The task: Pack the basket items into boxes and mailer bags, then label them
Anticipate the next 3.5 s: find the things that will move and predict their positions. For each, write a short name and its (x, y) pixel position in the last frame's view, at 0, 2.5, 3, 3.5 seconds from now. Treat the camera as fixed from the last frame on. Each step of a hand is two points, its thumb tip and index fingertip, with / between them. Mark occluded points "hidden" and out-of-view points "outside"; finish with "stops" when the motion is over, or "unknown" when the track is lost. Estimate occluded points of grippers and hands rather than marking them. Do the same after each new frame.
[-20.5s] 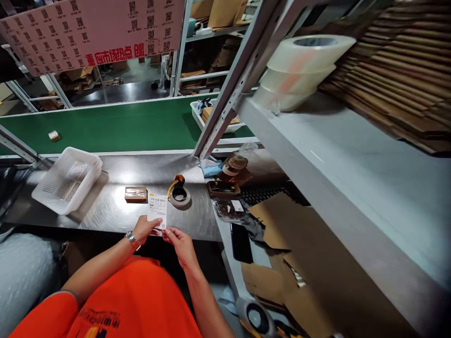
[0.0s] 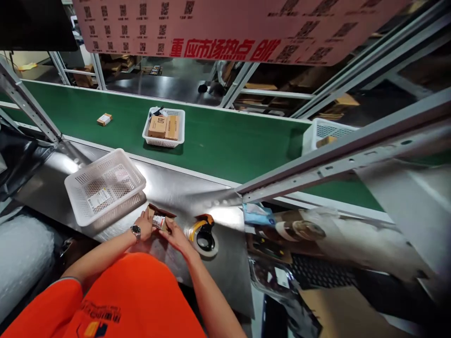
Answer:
small brown cardboard box: (161, 222) (162, 234) stops
yellow tape dispenser with tape roll: (204, 237) (172, 229) (176, 238) (188, 253)
left hand: (155, 229)/(154, 219) (164, 209)/(157, 217) (154, 215)/(153, 216) (159, 215)/(154, 221)
right hand: (159, 232)/(160, 220) (176, 231)/(172, 227) (175, 246)/(176, 237) (187, 262)/(185, 249)

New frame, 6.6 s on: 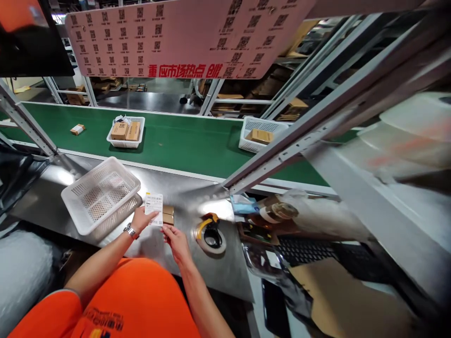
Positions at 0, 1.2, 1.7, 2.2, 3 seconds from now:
white shipping label: (154, 208) hidden (198, 250) (176, 212) (162, 217)

